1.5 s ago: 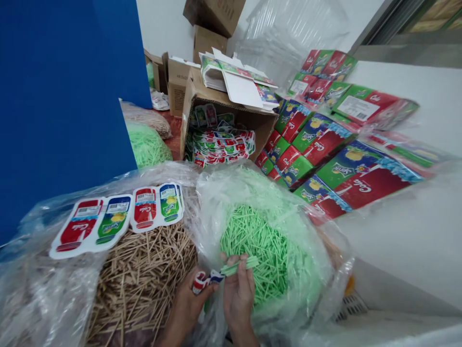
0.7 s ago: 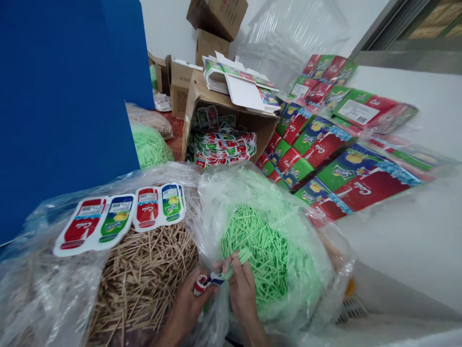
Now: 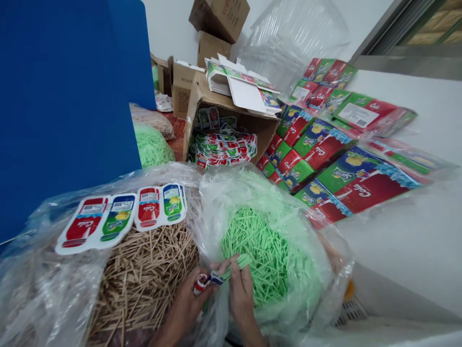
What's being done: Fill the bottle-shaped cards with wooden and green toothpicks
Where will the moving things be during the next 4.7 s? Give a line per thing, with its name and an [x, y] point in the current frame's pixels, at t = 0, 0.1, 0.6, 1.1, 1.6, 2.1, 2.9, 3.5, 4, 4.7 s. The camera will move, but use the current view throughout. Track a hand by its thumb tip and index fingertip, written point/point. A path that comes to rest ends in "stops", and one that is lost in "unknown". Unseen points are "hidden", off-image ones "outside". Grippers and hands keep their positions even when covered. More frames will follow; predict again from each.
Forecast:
red and green bottle-shaped card pouch: [208, 281] [208, 282] [204, 287] [198, 289] [195, 288] [192, 285] [177, 283] [160, 255] [158, 253] [160, 205]
bunch of green toothpicks: [237, 266] [236, 268] [226, 264] [221, 281] [210, 286] [208, 279] hidden hidden hidden hidden
left hand: [213, 283]/[211, 284] [214, 283]/[212, 283] [208, 284]/[209, 281] [206, 285]/[207, 287] [203, 282]/[207, 280] [202, 281]/[204, 279] [177, 273]/[174, 279] [147, 264]/[143, 243] [141, 250]/[145, 235] [146, 188]/[151, 190]
right hand: [234, 262]/[224, 270] [231, 266]/[220, 273] [219, 266]/[208, 267] [218, 288]/[218, 262] [212, 291]/[216, 270] [211, 286]/[216, 264] [191, 290]/[184, 271] [180, 251]/[174, 248] [176, 244]/[174, 239] [169, 199]/[173, 200]

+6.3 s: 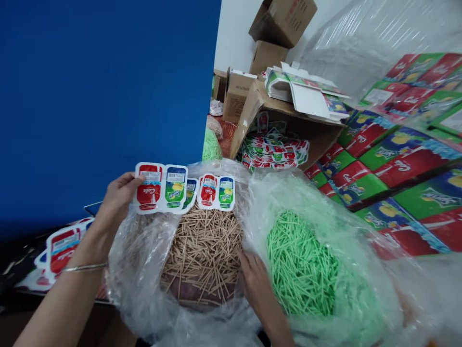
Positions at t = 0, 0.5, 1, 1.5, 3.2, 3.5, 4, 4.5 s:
red and green bottle-shaped card pouch: [161, 187] [208, 318] [237, 334] [235, 330] [135, 265] [135, 268] [182, 268] [196, 255]
bunch of wooden toothpicks: hidden hidden hidden hidden [183, 285] [186, 286] [224, 276] [232, 263]
left hand: [144, 172]/[148, 176] [212, 282]/[212, 290] [227, 332]/[237, 329] [228, 318]/[231, 328] [118, 257]/[113, 234] [116, 259]/[113, 238] [176, 259]/[169, 240] [193, 246]/[188, 247]
right hand: [246, 269]/[235, 252] [258, 261]/[250, 263] [246, 258]/[233, 245] [240, 259]/[230, 246] [185, 286]/[179, 288] [187, 290]/[180, 299] [222, 278]/[211, 275] [229, 264]/[221, 259]

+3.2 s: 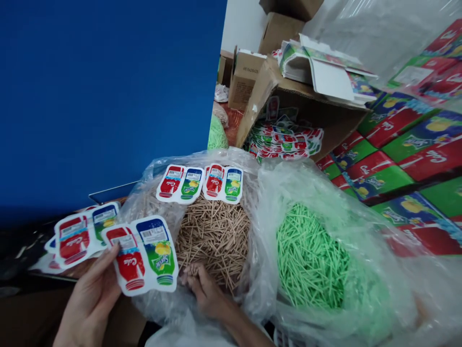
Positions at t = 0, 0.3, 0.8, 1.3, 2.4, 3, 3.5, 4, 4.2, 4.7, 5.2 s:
red and green bottle-shaped card pouch: [142, 254] [141, 257] [189, 257] [203, 244] [219, 266] [224, 276] [223, 273] [224, 254] [222, 252] [225, 252] [261, 261]
bunch of wooden toothpicks: [189, 274] [192, 276] [230, 267] [239, 254] [264, 236] [241, 222] [236, 226] hidden hidden hidden hidden
left hand: [123, 246]/[117, 223] [122, 248]/[117, 227] [183, 250]/[174, 230] [199, 237]/[194, 238] [213, 251]/[210, 256] [224, 259]/[225, 258] [222, 255]/[218, 258] [219, 244]/[224, 258] [217, 242]/[225, 256] [209, 233]/[215, 242] unknown
right hand: [192, 276]/[185, 277] [193, 279]/[187, 288] [229, 269]/[217, 265] [237, 256]/[227, 250] [259, 237]/[252, 237] [239, 218]/[231, 225] [232, 225]/[224, 229] [232, 253]/[231, 222] [232, 262]/[226, 233] [246, 253]/[243, 233] [275, 260]/[274, 244]

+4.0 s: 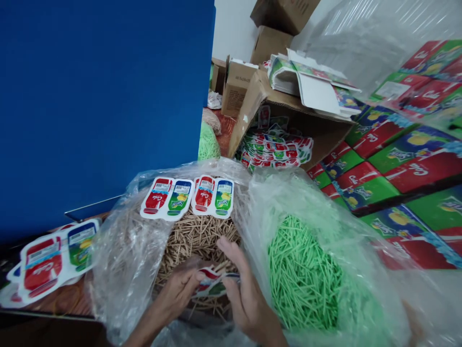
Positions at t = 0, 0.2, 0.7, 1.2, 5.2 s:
red and green bottle-shaped card pouch: [210, 282] [208, 280] [213, 278] [252, 285] hidden
left hand: [205, 270]/[212, 284] [203, 268]/[212, 281] [195, 256]/[203, 264] unknown
right hand: [220, 280]/[217, 247] [219, 291]/[211, 260] [234, 278]/[232, 256] [266, 283]/[265, 265] [334, 265]/[324, 264]

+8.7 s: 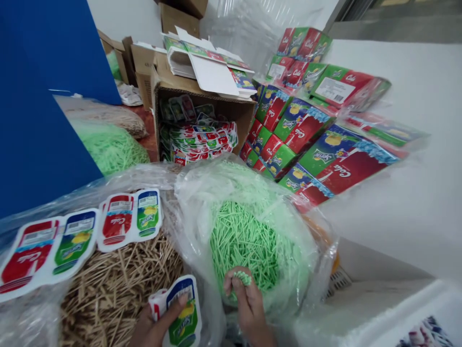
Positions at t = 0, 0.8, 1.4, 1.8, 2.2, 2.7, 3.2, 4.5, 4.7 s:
red and green bottle-shaped card pouch: [177, 311] [147, 324] [156, 322] [158, 316] [176, 308] [178, 318] [170, 318] [121, 222] [128, 220]
bunch of green toothpicks: [243, 278] [203, 291] [205, 291] [205, 293] [212, 287] [191, 285] hidden hidden hidden
left hand: [189, 292]/[182, 294] [160, 301]/[155, 305] [163, 303]/[164, 308] [169, 302]/[168, 309] [178, 308]/[174, 323] [186, 318]/[191, 296] [176, 323]/[177, 316] [100, 204]/[108, 204] [100, 203]/[100, 198]
right hand: [235, 277]/[224, 280] [197, 293]/[186, 298] [199, 295]/[189, 294] [200, 296]/[190, 296] [209, 284]/[200, 284] [186, 284]/[175, 294] [186, 320]/[168, 311] [132, 212]/[135, 209] [143, 210]/[145, 193]

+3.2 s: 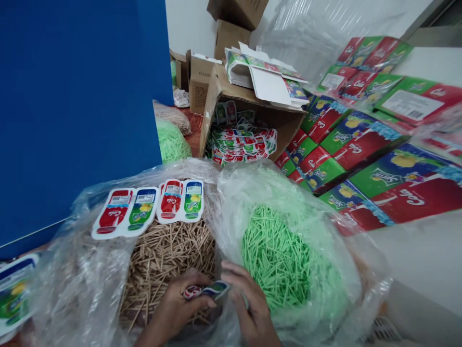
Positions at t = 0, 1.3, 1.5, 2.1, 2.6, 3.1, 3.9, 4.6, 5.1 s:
red and green bottle-shaped card pouch: [206, 291] [176, 200] [179, 200] stops
red and green bottle-shaped card pouch: [127, 211] [127, 211] [127, 211] [129, 208] [93, 209] [134, 287] [178, 334] [184, 322] outside
left hand: [213, 296]/[215, 290] [168, 183]/[171, 184] [165, 182]/[163, 178] [111, 205]/[107, 206] [56, 206]/[71, 211] [111, 287]/[106, 272] [166, 304]/[176, 304] [177, 294]/[185, 303] [203, 324]/[190, 341]
right hand: [226, 295]/[214, 282] [187, 194]/[187, 193] [192, 195]/[194, 181] [194, 260]/[187, 253] [218, 287]/[208, 282] [215, 287]/[202, 277] [190, 291]/[186, 308] [201, 276]/[193, 266] [199, 282]/[192, 264]

